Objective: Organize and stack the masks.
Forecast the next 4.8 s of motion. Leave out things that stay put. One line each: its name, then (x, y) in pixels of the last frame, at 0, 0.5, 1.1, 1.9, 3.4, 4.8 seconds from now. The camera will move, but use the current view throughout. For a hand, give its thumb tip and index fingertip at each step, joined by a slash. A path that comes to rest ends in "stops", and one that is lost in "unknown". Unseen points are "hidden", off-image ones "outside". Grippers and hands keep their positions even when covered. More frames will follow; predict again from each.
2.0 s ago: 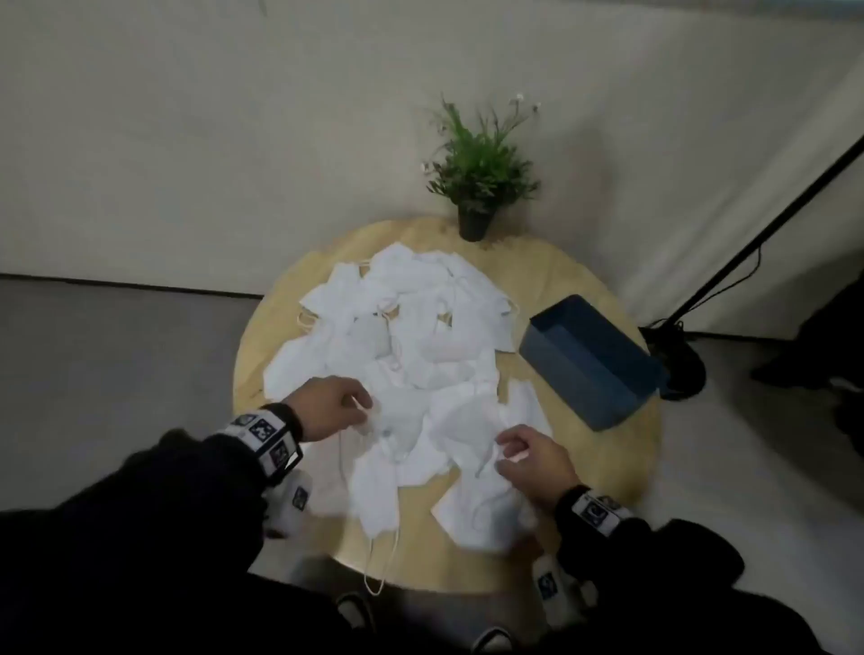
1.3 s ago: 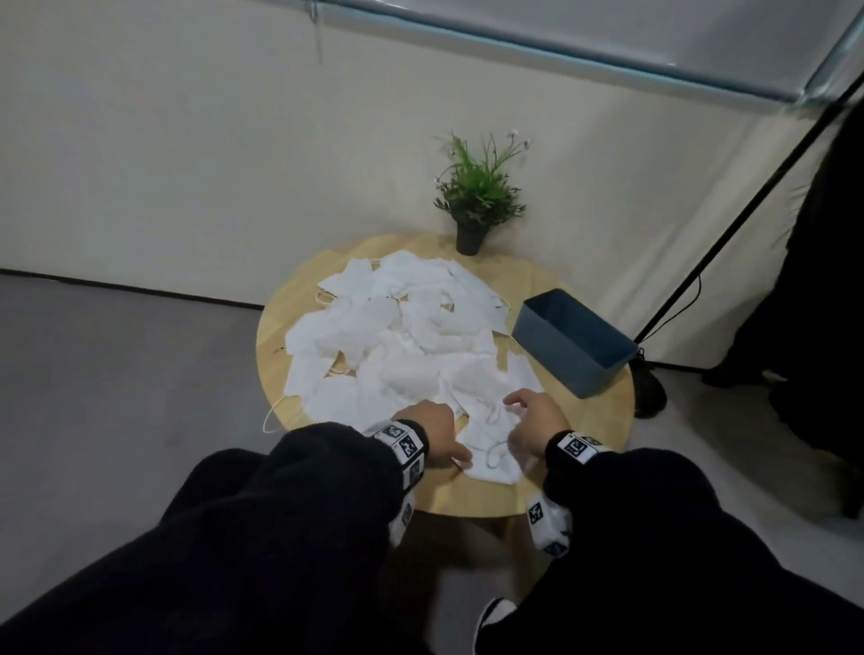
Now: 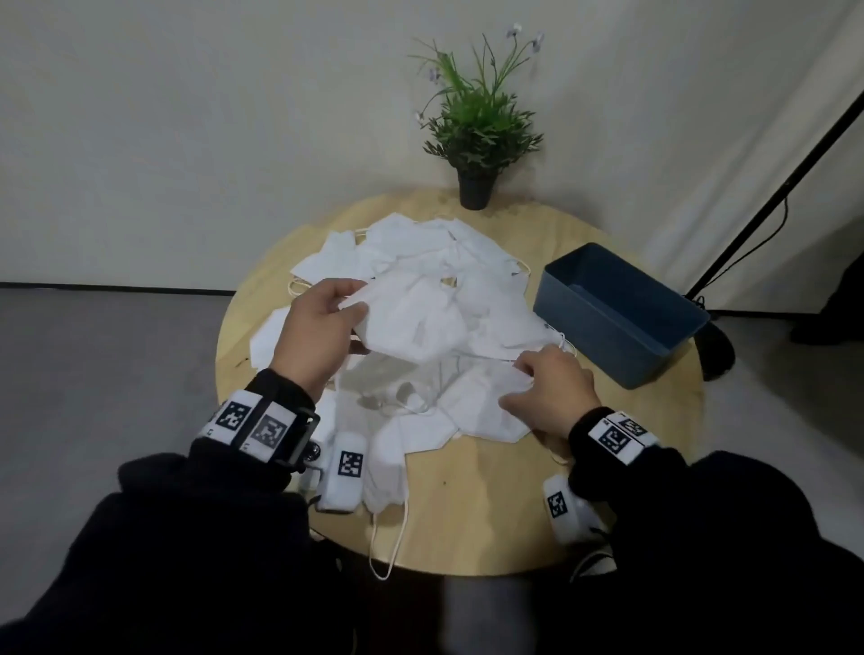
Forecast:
white folded mask: (409, 316) (453, 381) (437, 418) (463, 419) (513, 446) (491, 504)
left hand: (357, 307)/(369, 294) (421, 334)/(429, 329) (432, 362)/(434, 342) (433, 384)/(422, 384) (475, 434)/(455, 440) (411, 389)/(402, 396)
right hand: (503, 397)/(516, 385) (472, 394)/(468, 355) (465, 369)/(479, 319) (533, 403)/(535, 400) (525, 424)/(524, 433) (526, 347)/(528, 365)

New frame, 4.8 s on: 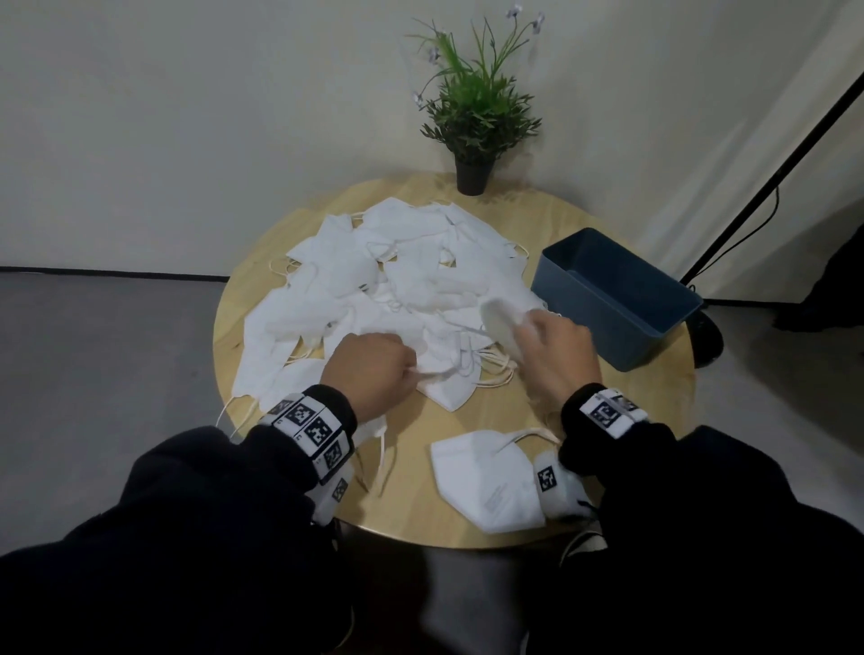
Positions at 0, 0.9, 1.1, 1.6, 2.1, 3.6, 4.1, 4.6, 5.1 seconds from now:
white folded mask: (435, 354) (323, 65) (430, 113) (460, 326) (428, 346) (483, 463) (495, 469) (493, 401) (494, 435)
white folded mask: (504, 328) (524, 318) (516, 303) hidden hidden hidden hidden hidden hidden
left hand: (410, 369)/(401, 377) outside (350, 32)/(411, 49) (441, 292)/(424, 319) (414, 308)/(426, 280) (453, 444)/(453, 448) (468, 500)/(470, 428) (480, 427)/(474, 384) (462, 438)/(468, 415)
right hand: (523, 328)/(525, 346) (558, 327)/(541, 316) (556, 315)/(533, 295) (509, 352)/(505, 343) (466, 346)/(468, 328) (549, 429)/(552, 415) (538, 499)/(566, 506) (508, 438)/(505, 404) (508, 398)/(507, 398)

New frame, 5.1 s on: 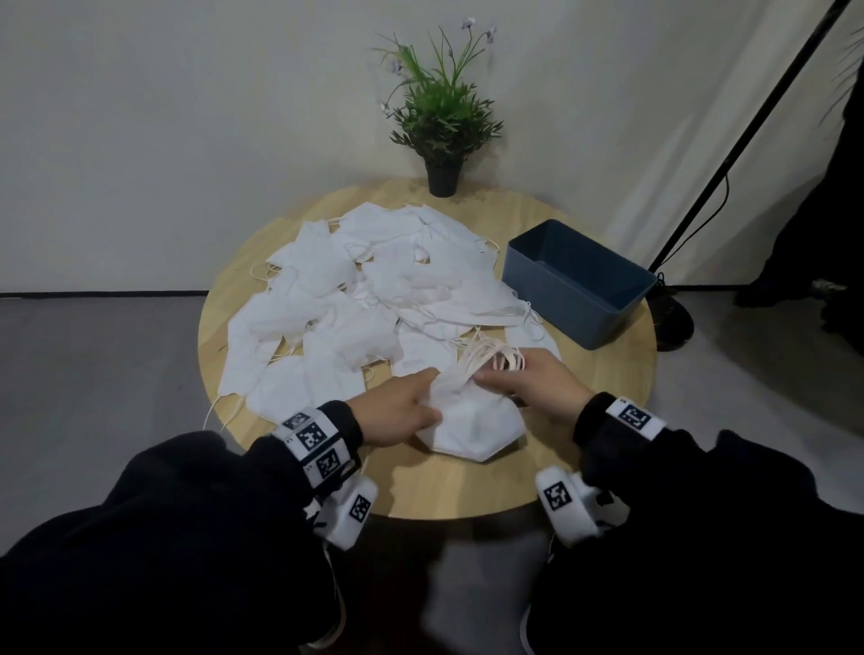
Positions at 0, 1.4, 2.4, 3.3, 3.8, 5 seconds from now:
white folded mask: (473, 416) (463, 437) (463, 437) (463, 437) (463, 437) hidden
white folded mask: (283, 389) (307, 402) (372, 373) (388, 319) (400, 345) (461, 429)
white folded mask: hidden (430, 352) (485, 279) (456, 306) hidden hidden
left hand: (439, 416)/(445, 395) (305, 395)/(293, 371) (368, 351)/(354, 289) (382, 286)/(367, 290) (391, 298)/(389, 251) (442, 427)/(430, 374)
right hand: (480, 375)/(479, 376) (433, 352)/(452, 300) (509, 305)/(511, 304) (470, 324)/(474, 320) (469, 285)/(454, 309) (508, 386)/(532, 406)

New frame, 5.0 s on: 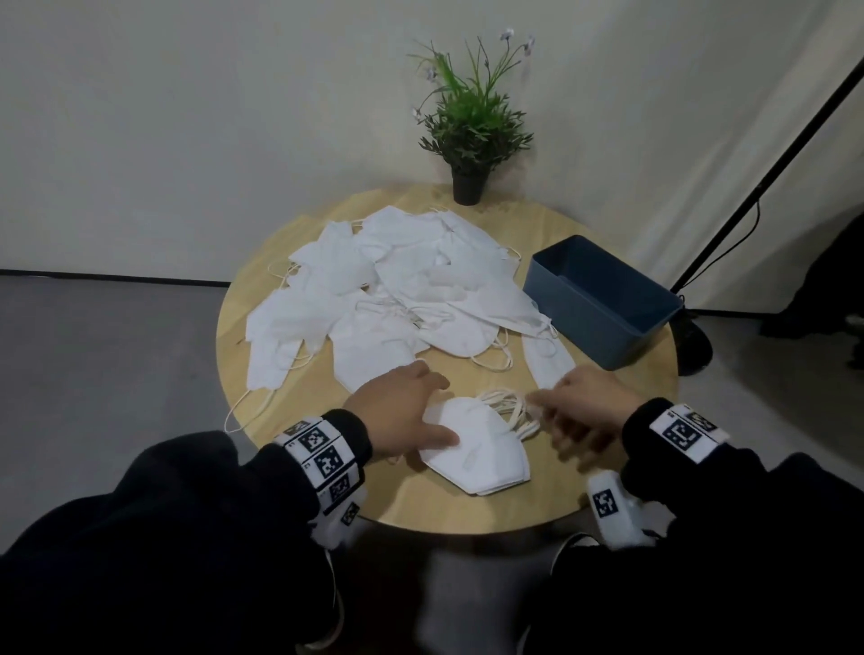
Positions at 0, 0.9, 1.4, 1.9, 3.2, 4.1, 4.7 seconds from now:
white folded mask: (475, 443) (494, 387) (483, 437) (488, 450) (476, 440) stops
white folded mask: (370, 357) (370, 357) (370, 357) (370, 357) (371, 370) (336, 294) (438, 284)
white folded mask: (456, 331) (456, 331) (456, 331) (456, 331) (456, 331) (466, 257) hidden
left hand: (455, 439)/(446, 384) (476, 408)/(463, 379) (459, 430)/(468, 414) (456, 445)/(447, 416) (379, 352)/(379, 340) (336, 299)/(343, 294) (431, 264)/(433, 256)
right hand: (526, 402)/(549, 425) (500, 406)/(494, 369) (517, 372)/(514, 374) (526, 394)/(525, 373) (518, 370)/(516, 354) (498, 245)/(499, 258) (463, 280)/(445, 277)

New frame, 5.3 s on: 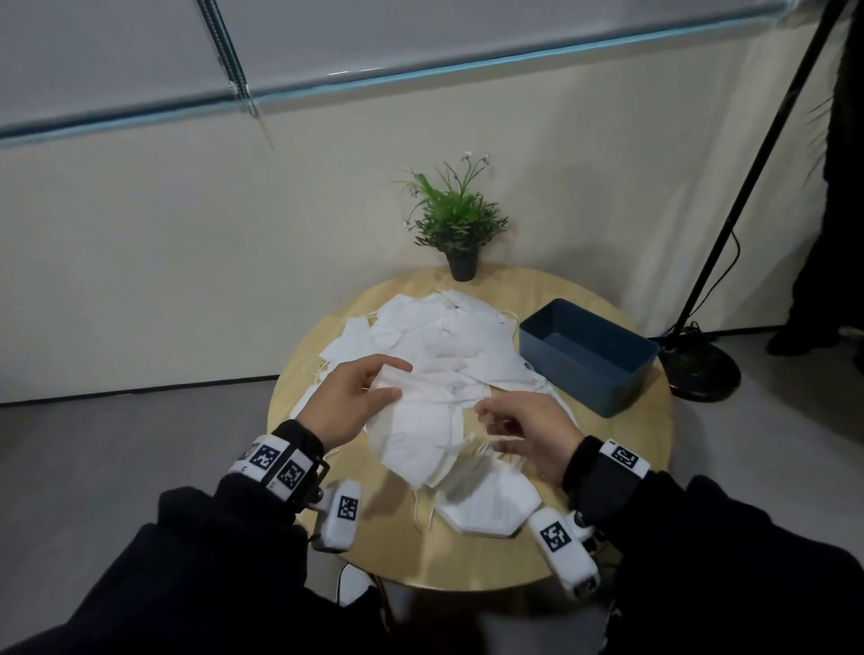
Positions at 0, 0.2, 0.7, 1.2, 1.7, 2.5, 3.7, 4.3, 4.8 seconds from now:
white folded mask: (416, 429) (425, 428) (433, 444) (444, 449) (482, 488) (492, 492) stops
pile of white masks: (429, 340) (429, 340) (429, 340) (429, 340) (429, 340) (429, 340) (372, 348) (410, 323) (392, 351)
left hand: (396, 391)/(411, 369) (394, 403)/(411, 371) (408, 410)/(434, 381) (400, 434)/(418, 413) (462, 493)/(430, 455) (454, 530)/(433, 492) (392, 391)/(336, 372) (420, 343)/(402, 311) (402, 407)/(407, 375)
right hand: (482, 407)/(479, 417) (487, 391)/(502, 408) (451, 449)/(451, 429) (493, 401)/(489, 390) (543, 470)/(540, 453) (539, 523)/(530, 501) (443, 410)/(452, 350) (487, 351)/(483, 319) (468, 344)/(451, 328)

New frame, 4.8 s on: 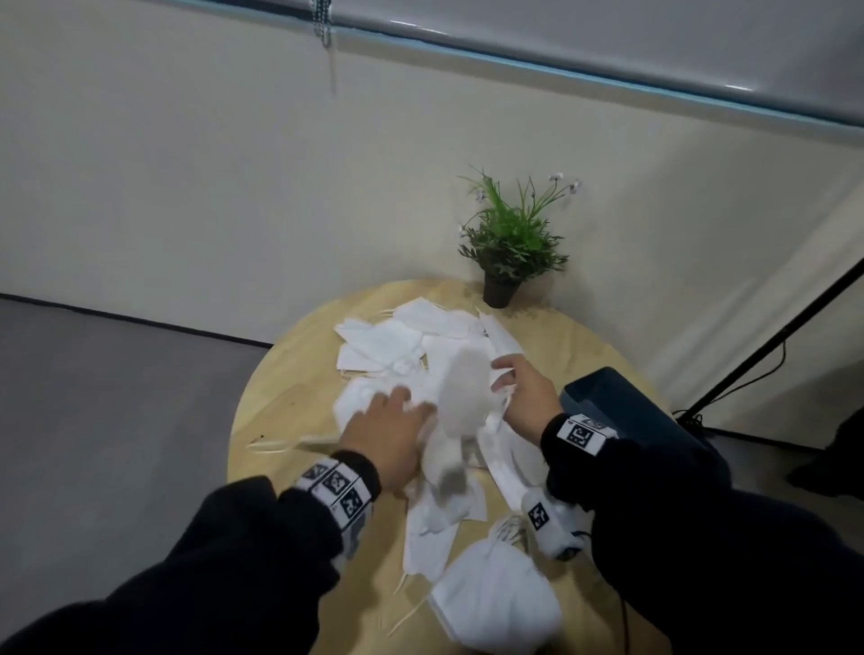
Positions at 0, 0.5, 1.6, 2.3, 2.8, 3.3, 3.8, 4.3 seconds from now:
pile of white masks: (443, 398) (415, 410) (416, 377) stops
white folded mask: hidden (401, 420) (385, 392) (437, 401) (434, 479) (431, 494) (419, 483) (421, 502)
white folded mask: hidden hidden (490, 403) (472, 372) hidden hidden hidden hidden
left hand: (413, 452)/(428, 412) (397, 466)/(361, 401) (364, 374)/(364, 355) (423, 395)/(431, 388) (413, 430)/(437, 370) (418, 455)/(452, 422) (403, 434)/(392, 440) (405, 450)/(378, 460)
right hand: (509, 397)/(493, 371) (458, 434)/(488, 393) (513, 407)/(524, 408) (496, 417)/(500, 414) (520, 401)/(534, 388) (442, 441)/(456, 458) (498, 423)/(503, 438) (470, 476)/(506, 482)

